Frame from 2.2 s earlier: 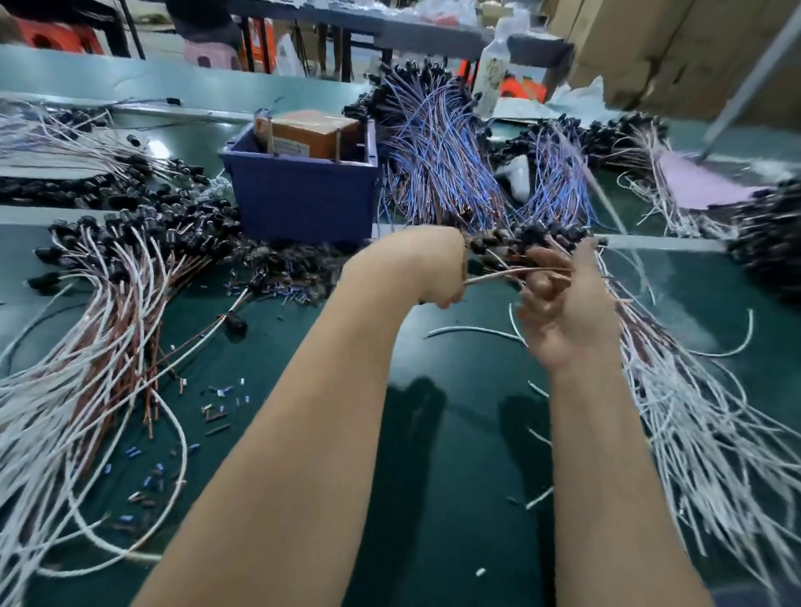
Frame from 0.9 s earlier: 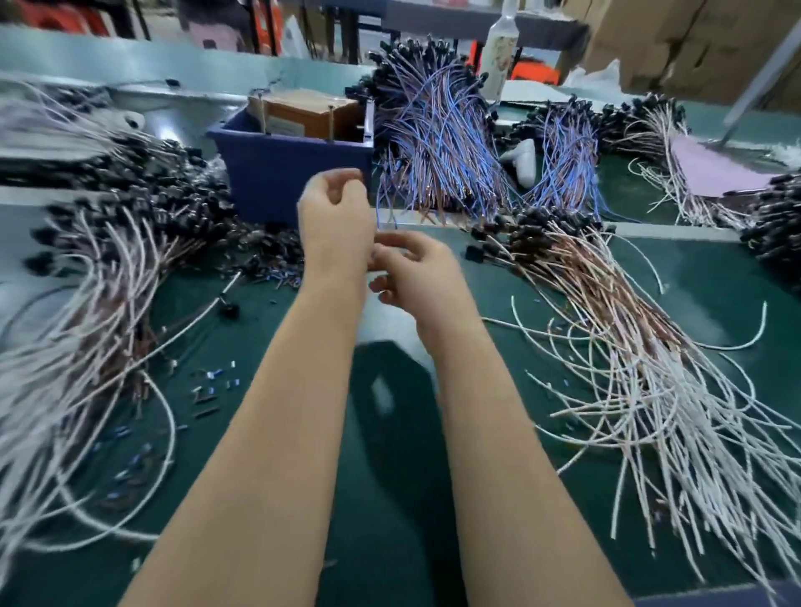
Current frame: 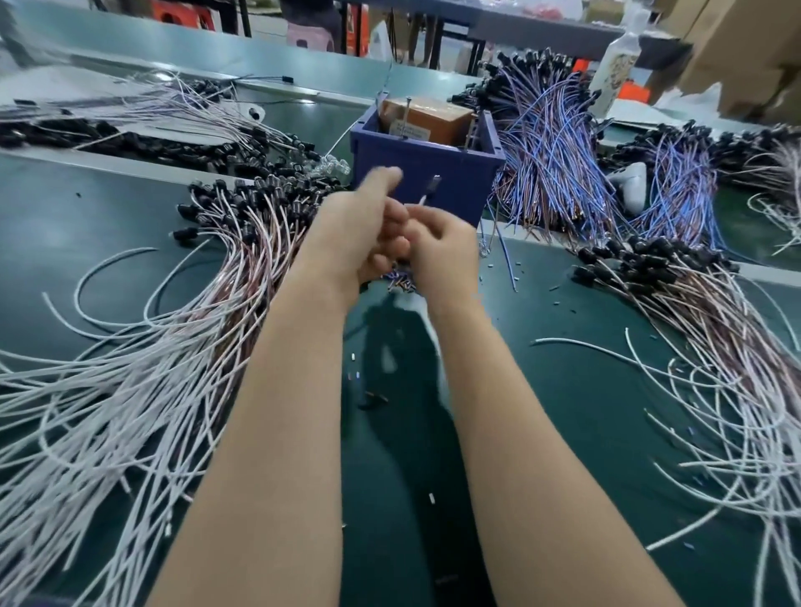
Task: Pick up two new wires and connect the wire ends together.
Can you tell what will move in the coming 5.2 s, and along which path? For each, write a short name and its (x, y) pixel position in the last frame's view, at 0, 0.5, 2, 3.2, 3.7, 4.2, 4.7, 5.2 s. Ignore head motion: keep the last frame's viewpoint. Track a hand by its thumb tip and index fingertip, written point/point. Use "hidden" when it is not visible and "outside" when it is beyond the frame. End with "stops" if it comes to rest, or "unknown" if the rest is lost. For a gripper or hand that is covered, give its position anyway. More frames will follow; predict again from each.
white and brown wire with black bulb socket: (418, 204) (469, 202) (416, 261) (452, 267) (456, 250) (444, 226) (467, 230) (463, 258)
left hand: (397, 177)/(401, 213) (467, 185)/(491, 199) (400, 174)/(413, 189) (434, 218)/(434, 234) (387, 203)/(406, 214) (357, 199)/(382, 222) (392, 199)/(414, 222) (406, 199)/(427, 225)
right hand: (409, 228)/(396, 219) (530, 255)/(546, 251) (446, 260)/(450, 261) (441, 214)/(440, 215) (484, 214)/(480, 195) (469, 191)/(470, 190) (502, 170)/(507, 157) (491, 198)/(494, 188)

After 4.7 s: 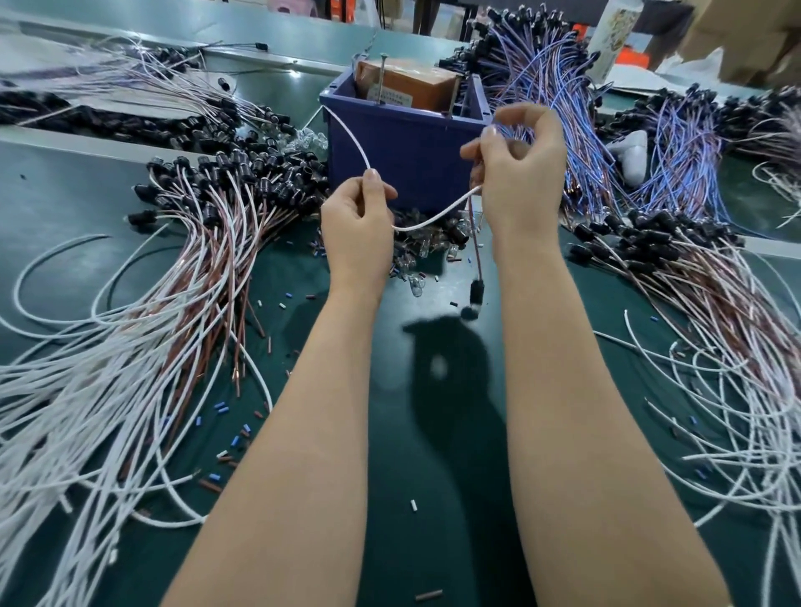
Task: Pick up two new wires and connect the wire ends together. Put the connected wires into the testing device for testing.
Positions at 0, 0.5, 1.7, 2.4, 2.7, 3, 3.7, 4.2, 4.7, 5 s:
white and brown wire with black bulb socket: (453, 207) (449, 238) (466, 236) (458, 255) (474, 268) (474, 285) (466, 286) (463, 290) (464, 296) (461, 298)
left hand: (369, 173)/(394, 199) (385, 172)/(408, 202) (402, 178)/(424, 210) (395, 183)/(417, 213) (395, 182)/(418, 211) (394, 184)/(416, 211) (399, 186)/(420, 214) (414, 192)/(430, 222) stops
right hand: (490, 137)/(496, 122) (479, 170)/(482, 158) (489, 175)/(466, 148) (451, 127)/(439, 132) (522, 174)/(502, 189) (500, 221)/(496, 224) (480, 187)/(472, 174) (473, 177)/(465, 151) (479, 169)/(467, 138) (483, 179)/(461, 168)

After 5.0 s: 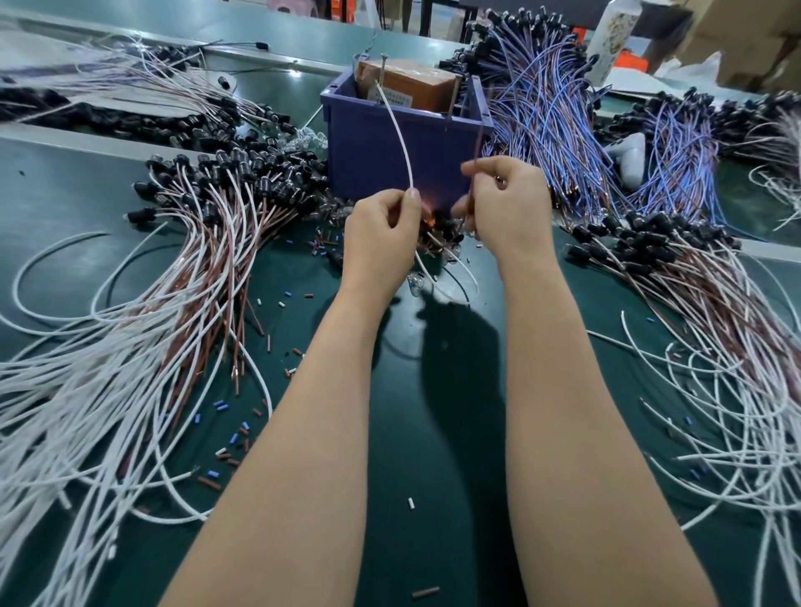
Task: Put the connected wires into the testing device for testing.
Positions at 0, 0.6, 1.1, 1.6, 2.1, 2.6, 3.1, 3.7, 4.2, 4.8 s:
white and brown wire with black bulb socket: (461, 298) (451, 298) (512, 255) (688, 311) (750, 284) hidden hidden hidden hidden hidden
white and brown wire with black bulb socket: hidden hidden hidden hidden hidden hidden hidden hidden (295, 120) (479, 157)
left hand: (411, 189)/(429, 218) (429, 212)/(457, 224) (492, 204)/(529, 214) (669, 190)/(690, 207) (715, 249)/(731, 254) (740, 297)/(746, 312) (463, 183)/(482, 171) (252, 120)/(266, 101) (305, 108)/(321, 93) (447, 116)/(482, 143)
right hand: (483, 179)/(461, 168) (436, 246)/(460, 267) (505, 207)/(501, 203) (663, 218)/(668, 231) (774, 318)/(727, 358) outside/(782, 308) (477, 241)/(465, 228) (279, 239)/(271, 244) (291, 231)/(296, 231) (557, 168)/(553, 168)

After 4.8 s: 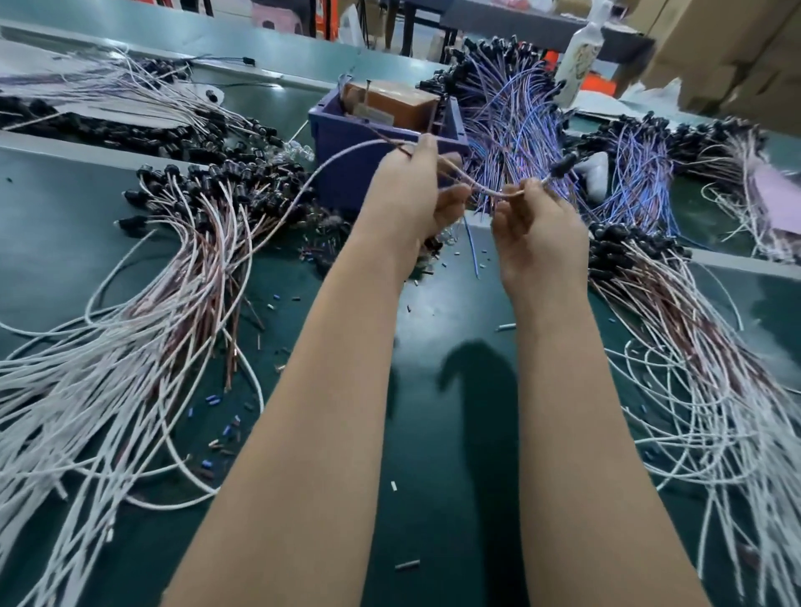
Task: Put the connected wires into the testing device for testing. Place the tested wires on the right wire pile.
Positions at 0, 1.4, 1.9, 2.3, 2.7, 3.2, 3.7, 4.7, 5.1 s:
white and brown wire with black bulb socket: (453, 173) (452, 232) (425, 202) (403, 229) (404, 241) (400, 236) stops
left hand: (424, 136)/(455, 161) (431, 232)/(434, 249) (375, 210)/(392, 202) (349, 194)/(341, 180) (346, 172)/(347, 168) (345, 182)/(348, 167) (355, 183)/(363, 170) (359, 183)/(367, 170) (361, 185)/(369, 172)
right hand: (522, 183)/(517, 184) (609, 151)/(556, 157) (539, 157)/(519, 162) (475, 183)/(476, 165) (451, 178)/(443, 156) (446, 192)/(433, 157) (442, 191)/(428, 155) (443, 204)/(426, 147) (441, 205)/(423, 151)

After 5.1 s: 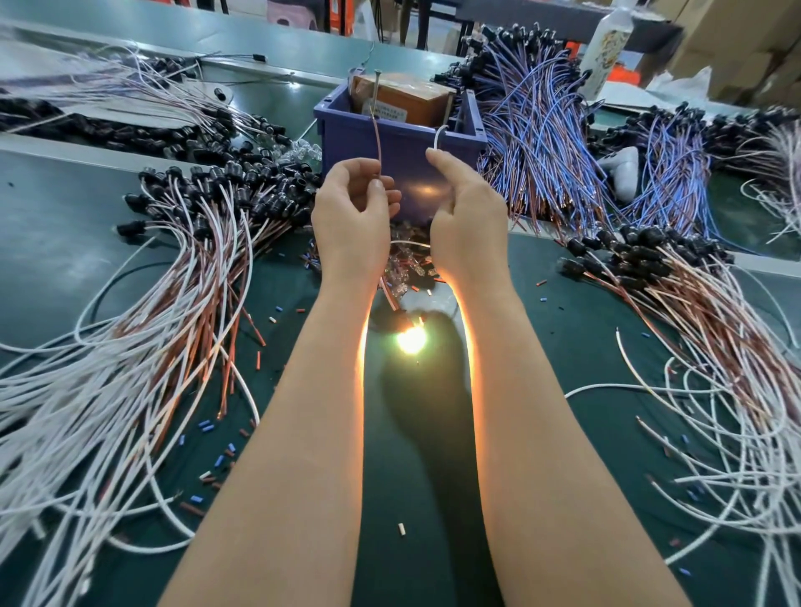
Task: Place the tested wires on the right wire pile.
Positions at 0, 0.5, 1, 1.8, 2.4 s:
white and brown wire with black bulb socket: (408, 243) (408, 242) (408, 242) (535, 249) (541, 347)
left hand: (371, 186)/(380, 171) (373, 186)/(383, 171) (375, 185)/(383, 171) (484, 251)/(477, 245) (480, 325)/(479, 304)
right hand: (458, 207)/(438, 147) (458, 206)/(436, 148) (456, 207)/(435, 146) (611, 136)/(659, 109) (665, 282)/(677, 253)

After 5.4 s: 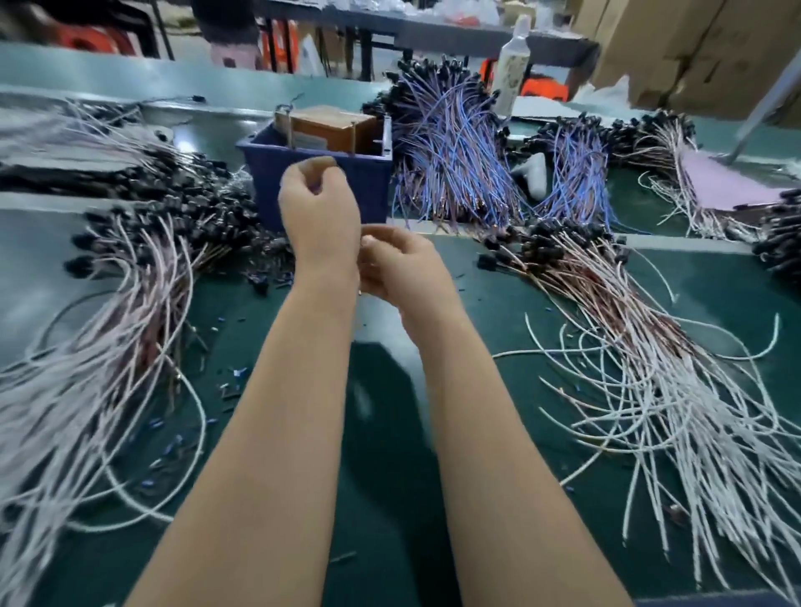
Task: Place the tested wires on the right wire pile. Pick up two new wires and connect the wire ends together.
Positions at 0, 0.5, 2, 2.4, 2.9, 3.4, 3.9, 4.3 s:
white and brown wire with black bulb socket: hidden hidden (361, 282) (331, 328) (353, 293) (349, 317) (355, 320) (360, 324)
left hand: (332, 177)/(337, 162) (147, 187)/(141, 166) (355, 247)/(356, 271) (295, 194)/(318, 211) (299, 214)/(313, 228) (294, 227)/(310, 230) (295, 224)/(308, 229) (297, 225)/(313, 239)
right hand: (371, 246)/(354, 233) (209, 294)/(214, 298) (355, 232)/(351, 238) (351, 245)/(346, 265) (361, 170)/(345, 160) (418, 204)/(394, 204) (413, 242)/(401, 246) (374, 261)/(380, 268)

